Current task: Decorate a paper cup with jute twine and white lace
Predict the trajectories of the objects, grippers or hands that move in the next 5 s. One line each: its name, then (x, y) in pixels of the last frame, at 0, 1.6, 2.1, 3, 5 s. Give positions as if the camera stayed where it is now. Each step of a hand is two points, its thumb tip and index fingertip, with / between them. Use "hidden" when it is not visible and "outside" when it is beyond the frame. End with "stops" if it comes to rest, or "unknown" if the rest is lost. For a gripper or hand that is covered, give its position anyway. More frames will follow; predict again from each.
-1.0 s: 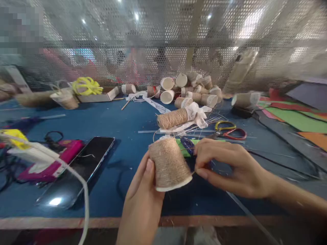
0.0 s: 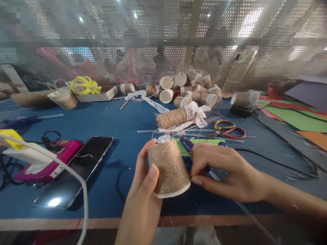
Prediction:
twine-wrapped paper cup: (169, 169) (140, 159) (150, 157) (155, 161) (142, 159)
blue hot glue gun: (197, 152) (211, 155) (236, 146) (234, 163) (213, 153)
jute twine strand: (191, 179) hidden (170, 145) (178, 152) (160, 149)
left hand: (153, 160)/(154, 142) (128, 157)/(140, 142) (133, 157)/(143, 143) (139, 155)/(146, 137) (120, 157)/(138, 140)
right hand: (192, 177)/(197, 183) (224, 156)/(210, 149) (211, 160)/(218, 159) (211, 171)/(231, 166) (210, 152)/(211, 151)

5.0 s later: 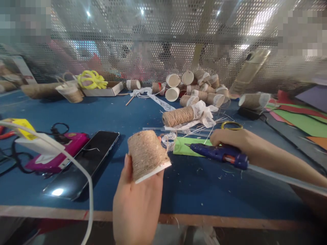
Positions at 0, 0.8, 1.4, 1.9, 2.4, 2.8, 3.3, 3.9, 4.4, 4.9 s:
twine-wrapped paper cup: (148, 156) (175, 164) (176, 165) (175, 164) (174, 163) (173, 165) (172, 167) (155, 165) (159, 169) (160, 169)
blue hot glue gun: (221, 154) (208, 153) stops
jute twine strand: (167, 146) (197, 171) (203, 175) (201, 174) (200, 172) (198, 175) (197, 181) (182, 161) stops
left hand: (128, 152)/(145, 136) (166, 160)/(158, 140) (161, 157)/(160, 139) (158, 155)/(159, 139) (157, 157)/(156, 138) (154, 156)/(158, 140) (160, 160)/(159, 141) (137, 157)/(150, 143) (141, 158)/(151, 138) (143, 158)/(152, 135)
right hand: (217, 153)/(218, 152) (206, 168)/(199, 165) (211, 174)/(205, 176) (203, 175)/(208, 183) (203, 173)/(210, 183) (201, 175)/(206, 185) (200, 180)/(204, 191) (215, 142)/(198, 133) (201, 132)/(197, 131) (197, 119)/(196, 120)

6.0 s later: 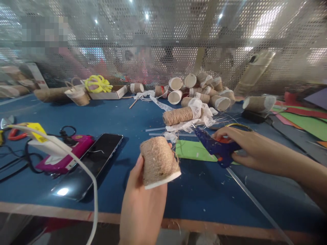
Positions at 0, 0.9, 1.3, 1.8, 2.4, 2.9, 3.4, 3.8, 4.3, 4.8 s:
twine-wrapped paper cup: (159, 162) (165, 162) (166, 165) (167, 165) (166, 166) (165, 165) stops
blue hot glue gun: (217, 145) (250, 173) (251, 172) (251, 177) (251, 176) (251, 177) (252, 177) (246, 172) (251, 176) (249, 177)
jute twine strand: (177, 157) (182, 156) (186, 161) (188, 163) (186, 163) (186, 163) (185, 162) (181, 159) (185, 160) (185, 159)
left hand: (140, 157)/(158, 141) (146, 155)/(160, 143) (150, 157)/(155, 139) (151, 157)/(152, 138) (150, 158)/(151, 140) (150, 157)/(151, 139) (147, 156)/(148, 138) (144, 154)/(148, 139) (148, 155)/(148, 142) (149, 155)/(145, 141)
right hand: (232, 151)/(217, 141) (235, 185)/(240, 178) (226, 182)/(239, 176) (230, 189)/(240, 177) (232, 189)/(241, 176) (233, 187)/(241, 175) (239, 187)/(241, 176) (227, 179)/(240, 172) (240, 184)/(241, 174) (234, 185)/(239, 174)

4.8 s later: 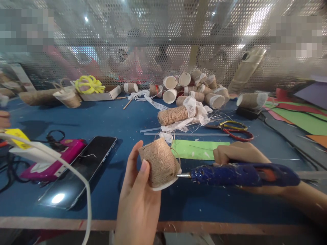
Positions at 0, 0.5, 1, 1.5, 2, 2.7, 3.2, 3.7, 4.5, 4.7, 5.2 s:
twine-wrapped paper cup: (160, 165) (156, 162) (151, 161) (166, 166) (163, 164) (165, 165) (166, 166) (165, 170) (166, 173) (161, 188) (166, 196)
blue hot glue gun: (243, 175) (236, 167) (213, 158) (211, 163) stops
jute twine strand: (179, 159) (175, 157) (166, 149) (183, 159) (190, 170) (189, 169) (190, 174) (189, 183) (191, 160) (191, 147) (193, 149)
left hand: (142, 157)/(139, 143) (135, 156)/(140, 140) (129, 154)/(133, 138) (148, 157)/(142, 140) (146, 157)/(143, 141) (145, 159)/(143, 144) (146, 160)/(144, 144) (153, 162)/(151, 144) (149, 161)/(155, 144) (147, 162)/(167, 153) (152, 166)/(171, 156)
right hand: (229, 184)/(233, 172) (219, 174)/(231, 167) (223, 159)/(211, 155) (196, 160)/(181, 140) (198, 170)/(195, 172) (192, 168)/(196, 173) (192, 171)/(197, 179) (191, 186)/(197, 189) (195, 139)/(194, 143) (193, 121)/(194, 128) (162, 117)/(153, 119)

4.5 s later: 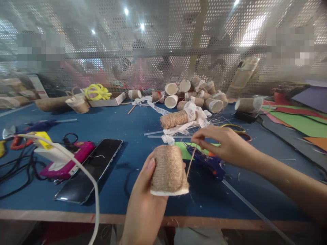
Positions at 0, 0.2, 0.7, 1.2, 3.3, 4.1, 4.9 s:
twine-wrapped paper cup: (169, 171) (165, 183) (170, 189) (170, 190) (153, 167) (169, 164) (169, 165)
blue hot glue gun: (208, 163) (208, 163) (208, 163) (208, 163) (219, 148) (238, 147) (242, 167)
jute twine strand: (192, 160) (192, 148) (193, 148) (176, 126) (145, 150) (167, 155) (166, 156)
left hand: (154, 160)/(159, 145) (153, 160)/(170, 153) (157, 163)/(173, 155) (158, 162)/(174, 157) (140, 157)/(142, 138) (152, 156)/(154, 144) (152, 157)/(153, 145)
right hand: (195, 140)/(194, 144) (193, 124)/(194, 131) (166, 120)/(157, 122) (174, 84)/(167, 102) (227, 152)/(215, 143) (217, 157)/(220, 154) (224, 175)/(237, 167)

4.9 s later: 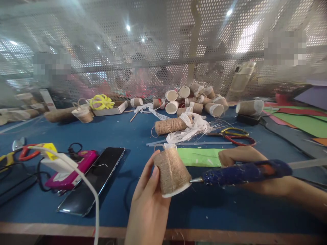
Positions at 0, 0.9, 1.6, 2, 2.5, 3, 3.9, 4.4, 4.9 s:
blue hot glue gun: (245, 173) (247, 180) (247, 186) (243, 181) (240, 176) (211, 163) (208, 168) stops
jute twine strand: (169, 163) hidden hidden hidden hidden hidden (191, 187) (195, 178) (195, 178)
left hand: (154, 165)/(155, 152) (160, 164)/(156, 152) (166, 164)/(157, 153) (160, 163)/(154, 152) (157, 164)/(154, 152) (150, 163)/(151, 151) (156, 163)/(153, 153) (157, 165)/(154, 154) (158, 162)/(159, 154)
right hand: (229, 182)/(242, 173) (234, 185)/(246, 177) (228, 185)/(241, 181) (231, 185)/(243, 177) (227, 179)/(242, 175) (219, 170)/(202, 153) (204, 186)/(202, 188) (198, 178)/(202, 183) (198, 177)/(202, 184)

